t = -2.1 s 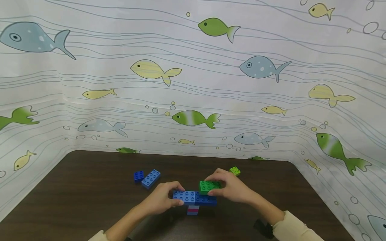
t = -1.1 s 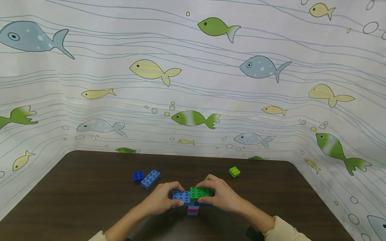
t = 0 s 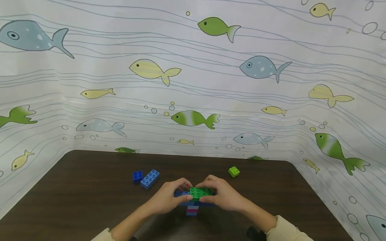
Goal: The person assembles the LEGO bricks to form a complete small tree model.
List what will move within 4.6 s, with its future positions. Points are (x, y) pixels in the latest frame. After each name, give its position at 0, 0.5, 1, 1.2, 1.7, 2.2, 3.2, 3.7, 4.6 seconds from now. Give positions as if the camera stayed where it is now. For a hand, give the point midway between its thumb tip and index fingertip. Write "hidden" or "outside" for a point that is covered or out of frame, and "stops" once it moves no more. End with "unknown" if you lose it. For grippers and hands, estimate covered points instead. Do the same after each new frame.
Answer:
left hand: (189, 194) (189, 195) (189, 195) (189, 195) (189, 196) (190, 196) (149, 172) (132, 174) (133, 178)
right hand: (195, 197) (203, 196) stops

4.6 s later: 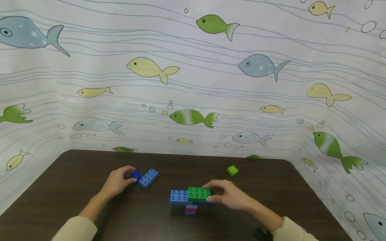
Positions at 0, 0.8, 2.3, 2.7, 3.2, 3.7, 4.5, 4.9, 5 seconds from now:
dark blue 2x2 brick: (136, 175) (139, 172) (182, 194) stops
left hand: (131, 177) (134, 173) (180, 194) stops

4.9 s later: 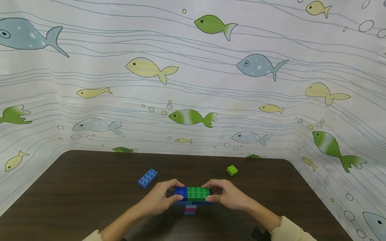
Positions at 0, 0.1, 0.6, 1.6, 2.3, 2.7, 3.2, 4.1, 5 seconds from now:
light blue 2x4 brick: (148, 178) (148, 178) (148, 178) (148, 178) (148, 177) (149, 178) (149, 179) (161, 180) (194, 190)
left hand: (181, 194) (181, 195) (181, 195) (157, 175) (144, 180) (142, 181) (140, 183) (151, 182) (186, 192)

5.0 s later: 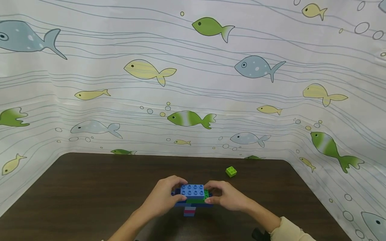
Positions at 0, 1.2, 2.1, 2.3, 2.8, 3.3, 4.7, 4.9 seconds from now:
right hand: (200, 198) (199, 190) (199, 191) (198, 192) (198, 192) (198, 192) (225, 172) (227, 173)

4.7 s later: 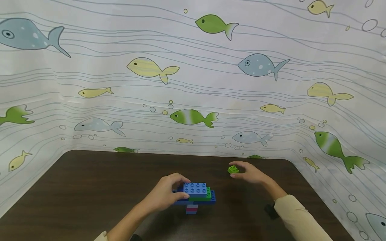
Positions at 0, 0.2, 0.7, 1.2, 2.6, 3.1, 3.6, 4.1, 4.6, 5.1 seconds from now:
lime green 2x2 brick: (233, 170) (233, 171) (232, 176) (233, 180) (222, 178) (204, 182) (196, 184) stops
right hand: (228, 171) (229, 172) (230, 177) (232, 181) (221, 180) (203, 184) (194, 188) (193, 188) (194, 188) (196, 189)

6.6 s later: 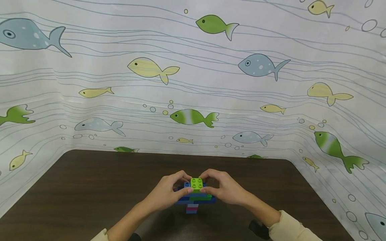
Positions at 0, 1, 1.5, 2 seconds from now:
left hand: (189, 187) (186, 192) (175, 193) unknown
right hand: (196, 189) (207, 199) (207, 194) unknown

